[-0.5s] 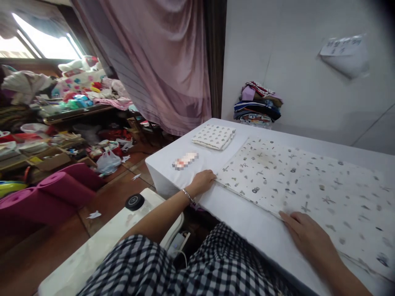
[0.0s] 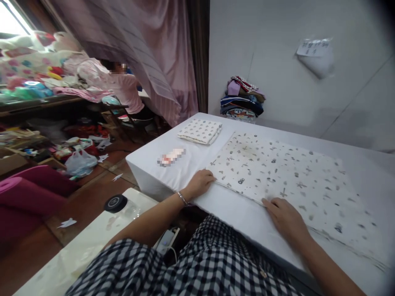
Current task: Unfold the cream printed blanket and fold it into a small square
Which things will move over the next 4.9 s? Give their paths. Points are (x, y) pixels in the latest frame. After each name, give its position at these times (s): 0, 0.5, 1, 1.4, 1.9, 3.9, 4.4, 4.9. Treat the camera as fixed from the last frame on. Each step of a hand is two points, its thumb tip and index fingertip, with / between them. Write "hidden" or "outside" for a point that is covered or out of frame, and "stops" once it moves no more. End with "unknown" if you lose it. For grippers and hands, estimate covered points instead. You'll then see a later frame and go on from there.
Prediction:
cream printed blanket: (284, 175) (280, 173) (286, 176) (285, 176) (277, 173) (273, 174) (276, 176) (272, 174)
left hand: (213, 182)/(218, 182) (207, 178)/(210, 178) (205, 170)/(205, 171) (208, 172)/(204, 172) (211, 169)/(207, 166) (210, 166)/(206, 166) (210, 167)/(206, 167) (230, 146)/(227, 144)

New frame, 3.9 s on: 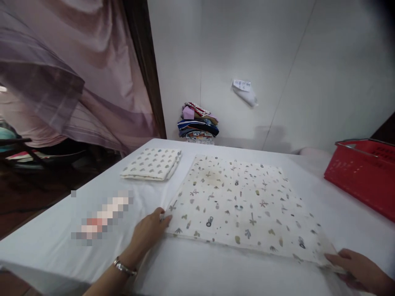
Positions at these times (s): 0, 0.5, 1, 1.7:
left hand: (168, 215)/(164, 215) (169, 216)/(163, 217) (191, 178)/(188, 176) (206, 164)/(201, 159)

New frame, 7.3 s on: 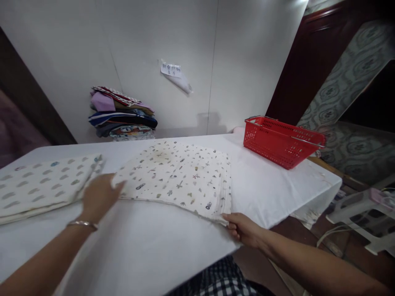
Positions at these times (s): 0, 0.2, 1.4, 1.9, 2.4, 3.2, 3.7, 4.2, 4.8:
cream printed blanket: (182, 174) (181, 174) (180, 181) (177, 195) (157, 100) (189, 174) (194, 179) (188, 181) (189, 184)
left hand: (132, 181)/(126, 180) (202, 227)/(205, 209) (186, 240)/(190, 235) unknown
right hand: (222, 215)/(229, 222) (223, 207)/(231, 214) unknown

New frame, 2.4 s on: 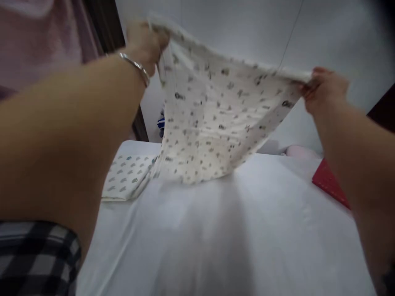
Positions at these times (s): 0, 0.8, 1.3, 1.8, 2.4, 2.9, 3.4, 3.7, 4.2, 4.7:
cream printed blanket: (213, 111) (233, 205) (237, 213) (233, 221) (233, 225) (231, 213) (231, 211) stops
left hand: (174, 43)/(164, 39) (172, 264)/(175, 253) (166, 290)/(170, 291) outside/(170, 285) outside/(164, 294) outside/(183, 284) outside/(195, 278) outside/(198, 279) outside/(221, 288) outside/(234, 289)
right hand: (309, 74)/(318, 68) (332, 285)/(325, 273) outside/(329, 286) outside/(307, 290) outside/(227, 291) outside/(274, 283) (348, 295)/outside (338, 295)/outside outside outside/(294, 291)

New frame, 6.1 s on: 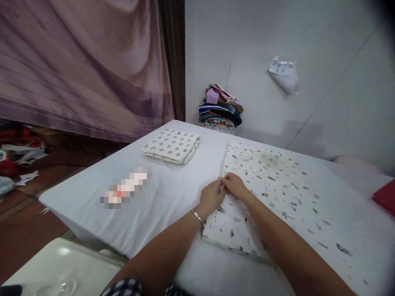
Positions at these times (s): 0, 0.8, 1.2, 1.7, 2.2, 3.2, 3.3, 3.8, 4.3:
left hand: (223, 191)/(223, 187) (218, 186)/(220, 186) (216, 186)/(219, 183) (219, 185)/(219, 183) (217, 185)/(217, 188) (218, 187)/(218, 184) (219, 187)/(219, 185) stops
right hand: (220, 178)/(224, 182) (222, 179)/(225, 182) (225, 181)/(225, 180) (218, 179)/(221, 183) (223, 184)/(224, 184) (228, 184)/(227, 183) (226, 184)/(226, 184) stops

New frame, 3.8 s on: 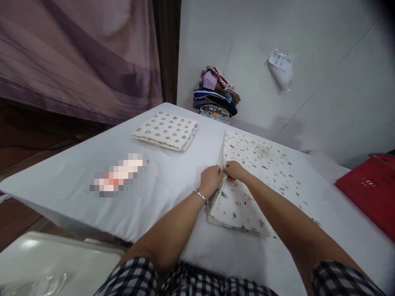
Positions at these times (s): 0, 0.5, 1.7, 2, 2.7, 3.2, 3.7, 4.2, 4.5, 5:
right hand: (224, 173)/(225, 172) (224, 173)/(224, 173) (225, 175)/(225, 175) (223, 174)/(222, 174) (220, 173)/(222, 176) (222, 180)/(222, 179) (224, 175)/(223, 176) (222, 175)/(224, 177) (222, 175)/(224, 178) (239, 210)/(234, 198)

